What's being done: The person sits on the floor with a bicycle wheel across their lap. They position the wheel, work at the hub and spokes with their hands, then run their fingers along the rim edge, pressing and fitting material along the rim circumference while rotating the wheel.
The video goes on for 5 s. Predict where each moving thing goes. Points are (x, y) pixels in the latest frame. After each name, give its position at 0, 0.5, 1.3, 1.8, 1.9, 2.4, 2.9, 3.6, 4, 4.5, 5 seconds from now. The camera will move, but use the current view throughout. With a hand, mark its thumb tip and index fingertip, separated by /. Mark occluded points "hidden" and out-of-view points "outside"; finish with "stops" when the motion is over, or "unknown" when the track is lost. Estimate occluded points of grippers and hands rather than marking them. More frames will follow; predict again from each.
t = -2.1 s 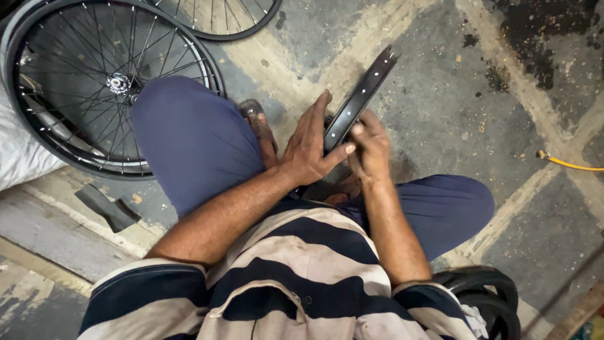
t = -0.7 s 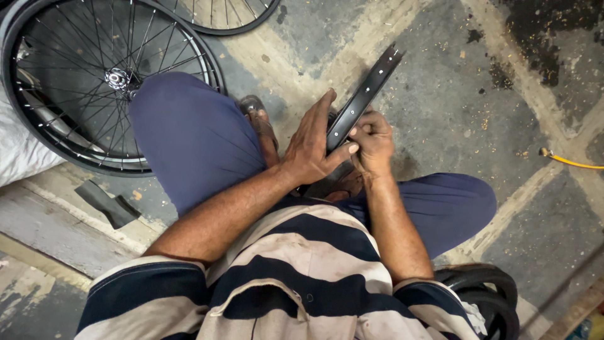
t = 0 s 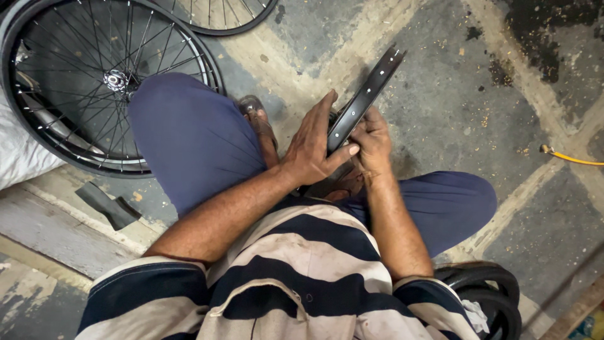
left hand: (352, 150)/(327, 93) (372, 101)/(364, 44) (345, 133)/(349, 98) (353, 136)/(321, 79) (354, 137)/(321, 80) (353, 136)/(320, 79) (354, 136)/(322, 79) (354, 137)/(324, 81) stops
right hand: (352, 124)/(351, 106) (347, 118)/(348, 108) (365, 105)/(356, 101) (352, 123)/(359, 106) (353, 119)/(362, 107) (348, 116)/(357, 101) (346, 120)/(351, 104) (348, 122)/(353, 101) (345, 120)/(350, 101) (353, 118)/(355, 100) (350, 121)/(349, 103)

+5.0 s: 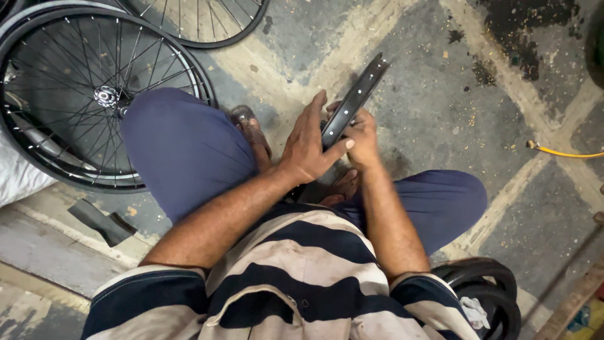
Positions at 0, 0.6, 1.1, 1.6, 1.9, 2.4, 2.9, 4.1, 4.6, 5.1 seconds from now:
left hand: (348, 143)/(316, 91) (351, 145)/(319, 93) (352, 142)/(322, 90) (341, 129)/(342, 95) (336, 147)/(341, 112) (344, 149)/(332, 101) (345, 159)/(333, 103) (349, 158)/(335, 102) stops
right hand: (341, 126)/(340, 109) (350, 124)/(360, 118) (347, 128)/(358, 123) (347, 121)/(352, 112) (352, 115)/(344, 110) (338, 132)/(338, 113) (344, 135)/(343, 122) (343, 133)/(345, 117) (337, 132)/(341, 116) (343, 130)/(339, 119)

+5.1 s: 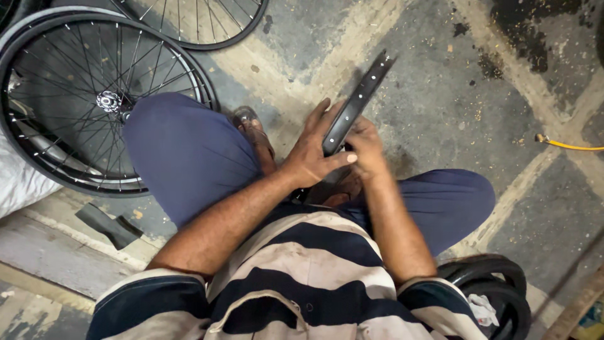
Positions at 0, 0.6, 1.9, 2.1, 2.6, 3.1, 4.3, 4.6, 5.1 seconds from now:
left hand: (353, 159)/(339, 103) (362, 135)/(348, 79) (341, 155)/(315, 96) (340, 154)/(314, 95) (340, 153)/(314, 95) (340, 155)/(315, 96) (342, 156)/(317, 97) (344, 156)/(319, 97) (351, 145)/(326, 85)
right hand: (346, 129)/(341, 118) (348, 117)/(345, 105) (340, 122)/(347, 109) (339, 122)/(341, 104) (343, 120)/(350, 112) (333, 121)/(338, 101) (344, 123)/(344, 103) (348, 123)/(357, 114) (347, 126)/(354, 119)

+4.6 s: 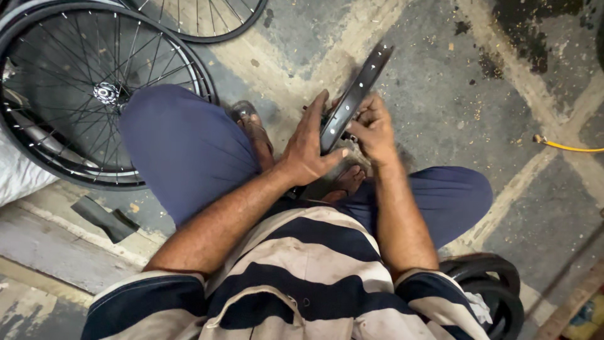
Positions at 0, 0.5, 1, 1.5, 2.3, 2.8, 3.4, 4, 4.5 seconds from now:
left hand: (343, 153)/(320, 93) (351, 142)/(327, 80) (330, 153)/(329, 95) (327, 156)/(321, 97) (331, 158)/(319, 97) (336, 157)/(317, 97) (331, 159)/(319, 98) stops
right hand: (348, 120)/(357, 110) (347, 123)/(354, 116) (341, 121)/(344, 111) (330, 120)/(335, 103) (333, 118)/(336, 103) (338, 121)/(336, 106) (354, 125)/(352, 121) (354, 124)/(352, 114) (342, 123)/(341, 102)

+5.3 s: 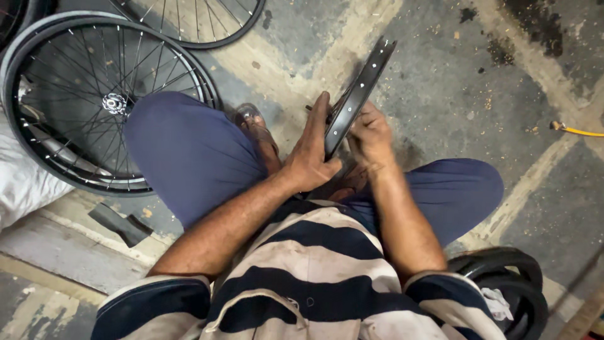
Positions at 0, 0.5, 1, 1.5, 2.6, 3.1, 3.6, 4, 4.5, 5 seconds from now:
black spoked bicycle wheel: (344, 117) (341, 118) (342, 120) (341, 118) (340, 128) (338, 129) (336, 126) (335, 124) (342, 119) (344, 119)
left hand: (335, 158)/(320, 97) (333, 159)/(319, 96) (333, 160)/(320, 97) (331, 158)/(319, 96) (335, 134)/(342, 97) (330, 137)/(334, 103) (345, 141)/(320, 93) (346, 141)/(318, 91) (351, 144)/(316, 91) (352, 144)/(318, 90)
right hand: (348, 118)/(349, 106) (339, 119)/(344, 106) (340, 119)/(347, 106) (345, 124)/(354, 113) (350, 109)/(354, 99) (347, 103)/(342, 96) (345, 120)/(353, 105) (348, 119)/(347, 102) (351, 120)/(356, 106) (345, 118)/(352, 101)

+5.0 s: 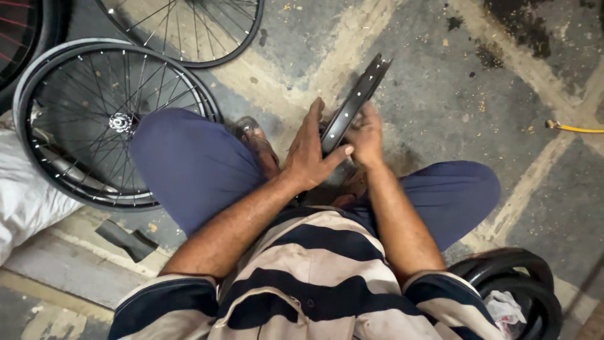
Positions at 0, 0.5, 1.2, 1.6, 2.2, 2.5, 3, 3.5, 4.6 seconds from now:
left hand: (349, 150)/(313, 100) (348, 148)/(312, 99) (345, 145)/(308, 98) (348, 145)/(311, 97) (348, 148)/(312, 100) (350, 148)/(315, 100) (350, 149)/(315, 100) (348, 149)/(313, 101) (363, 112)/(343, 61)
right hand: (341, 126)/(347, 109) (341, 129)/(345, 111) (334, 124)/(337, 105) (341, 123)/(350, 115) (348, 125)/(356, 117) (338, 121)/(346, 104) (347, 122)/(355, 116) (337, 125)/(332, 110) (346, 118)/(348, 112)

